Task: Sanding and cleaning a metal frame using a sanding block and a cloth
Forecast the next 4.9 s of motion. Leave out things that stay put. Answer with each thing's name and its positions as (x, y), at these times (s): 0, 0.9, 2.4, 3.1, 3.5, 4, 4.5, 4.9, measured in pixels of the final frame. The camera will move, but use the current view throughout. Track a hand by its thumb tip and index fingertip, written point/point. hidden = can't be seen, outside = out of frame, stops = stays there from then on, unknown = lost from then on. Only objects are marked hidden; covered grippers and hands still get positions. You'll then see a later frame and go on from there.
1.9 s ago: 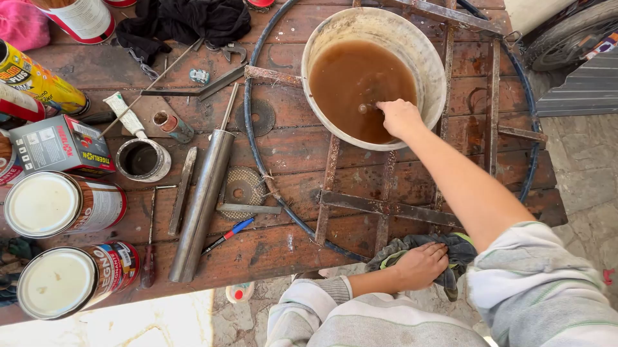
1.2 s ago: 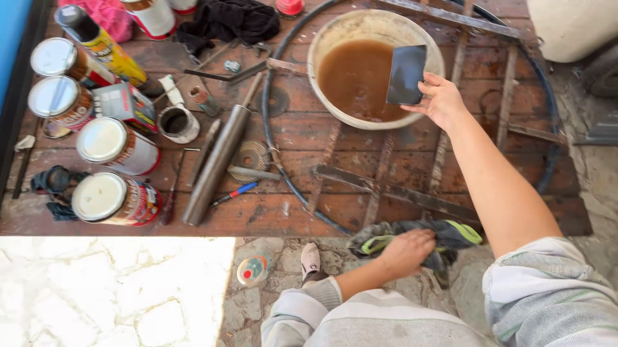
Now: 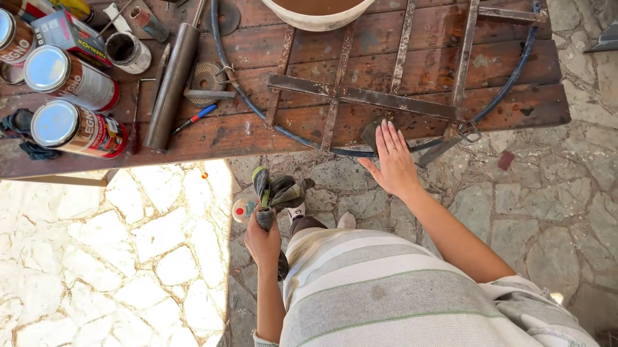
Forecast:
dark rectangular sanding pad: (379, 136) (373, 147) (373, 136) (374, 132) (372, 124) (368, 140) (377, 126) (377, 130)
gray cloth with lime-green trim: (276, 196) (279, 101) stops
left hand: (274, 213)/(261, 205) (279, 113)/(265, 103) (278, 112)/(264, 102) (279, 114)/(264, 103) (279, 115)/(264, 102) (280, 117)/(265, 103) (283, 123)/(268, 103) (281, 124)/(267, 104)
right hand: (358, 160)/(376, 129) (344, 163)/(381, 137) (341, 154)/(378, 128) (344, 142)/(380, 122) (343, 129)/(378, 114) (337, 150)/(375, 130) (346, 133)/(385, 112) (346, 138)/(386, 118)

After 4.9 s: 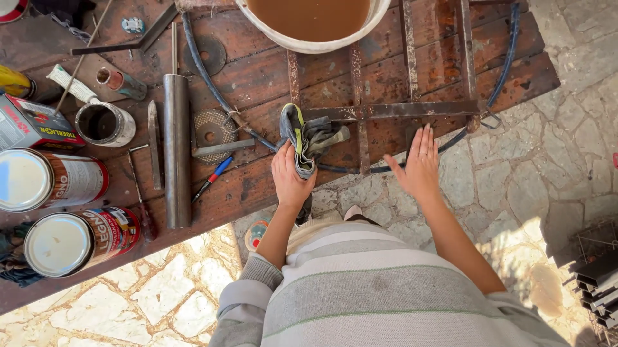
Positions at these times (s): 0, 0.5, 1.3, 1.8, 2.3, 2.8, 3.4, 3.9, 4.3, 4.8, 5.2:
right hand: (383, 159)/(419, 129) (382, 166)/(419, 133) (376, 159)/(417, 127) (387, 162)/(423, 129) (382, 174)/(415, 137) (375, 165)/(412, 128) (377, 161)/(416, 128) (384, 152)/(424, 124) (379, 171)/(413, 134) (381, 156)/(420, 124) (380, 177)/(413, 140)

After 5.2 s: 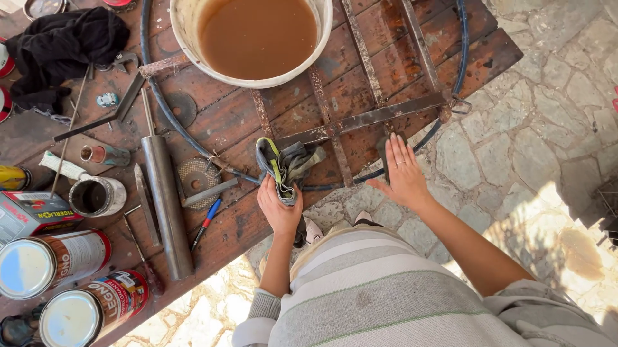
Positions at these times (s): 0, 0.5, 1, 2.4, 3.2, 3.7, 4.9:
dark rectangular sanding pad: (388, 155) (391, 144) (397, 139) (401, 154) (401, 159) (393, 139) (399, 161)
right hand: (364, 184)/(386, 141) (364, 173)/(388, 132) (371, 166)/(396, 125) (377, 183)/(398, 139) (378, 191)/(399, 146) (370, 165)/(391, 123) (377, 190)/(397, 149)

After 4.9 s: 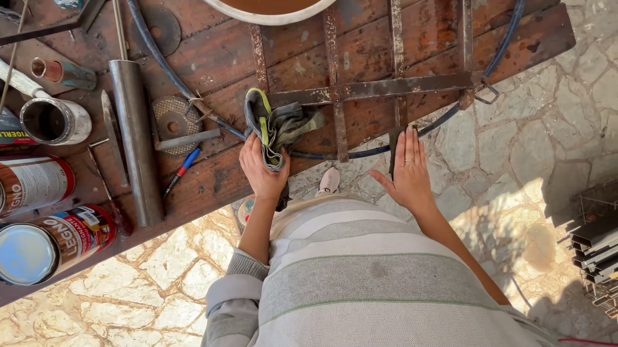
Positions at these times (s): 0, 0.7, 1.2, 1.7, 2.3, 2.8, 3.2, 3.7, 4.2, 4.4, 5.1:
dark rectangular sanding pad: (399, 148) (395, 153) (390, 129) (400, 133) (400, 128) (396, 122) (399, 119) (395, 140) (401, 125) (395, 132) (394, 122)
right hand: (368, 174)/(400, 134) (365, 181)/(396, 140) (357, 160)/(390, 114) (367, 159)/(403, 118) (366, 143)/(407, 111) (364, 142)/(400, 104) (366, 138)/(403, 103) (362, 161)/(400, 125) (367, 141)/(407, 106) (359, 156)/(398, 119) (361, 140)/(399, 105)

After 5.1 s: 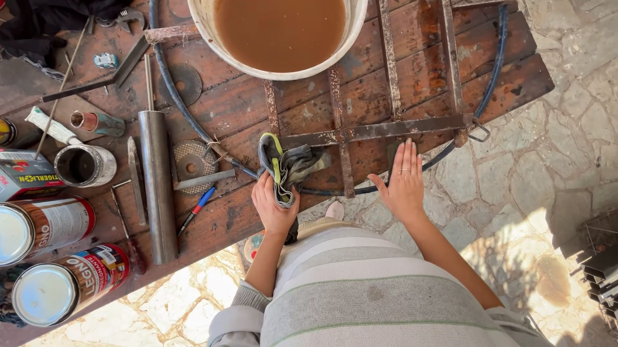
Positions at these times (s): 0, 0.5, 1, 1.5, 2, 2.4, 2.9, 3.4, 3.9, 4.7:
dark rectangular sanding pad: (397, 160) (403, 159) (399, 162) (401, 158) (400, 181) (403, 182) (406, 170) (402, 192) (400, 164) (399, 161)
right hand: (366, 177)/(401, 145) (370, 172)/(408, 143) (367, 181)/(401, 146) (370, 170)/(405, 139) (371, 203)/(402, 169) (377, 205)/(405, 169) (377, 195)/(405, 158) (380, 216)/(405, 180) (372, 183)/(401, 149) (378, 175)/(401, 147)

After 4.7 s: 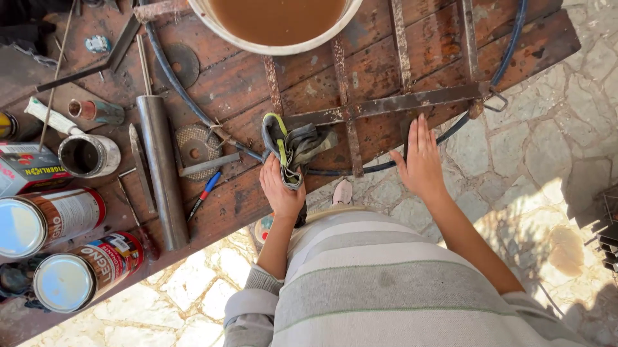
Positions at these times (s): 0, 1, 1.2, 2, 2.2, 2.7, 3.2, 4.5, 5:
dark rectangular sanding pad: (410, 137) (458, 166) (480, 174) (530, 171) (547, 172) (534, 119) outside outside outside
gray cloth with lime-green trim: (293, 147) (437, 134) (433, 140) (439, 147) (443, 159) (377, 150) (241, 186) (200, 155) (205, 158)
left hand: (298, 169)/(278, 157) (421, 159)/(423, 132) (424, 157)/(431, 122) (421, 158)/(429, 126) (413, 173)/(428, 141) (351, 170)/(350, 162) (230, 210)/(218, 197) (192, 177)/(181, 158) (198, 179)/(186, 160)
right hand: (388, 152)/(412, 121) (466, 174)/(472, 160) (489, 184)/(494, 169) (533, 187)/(542, 168) (548, 191)/(559, 171) (542, 136)/(551, 113) outside outside outside

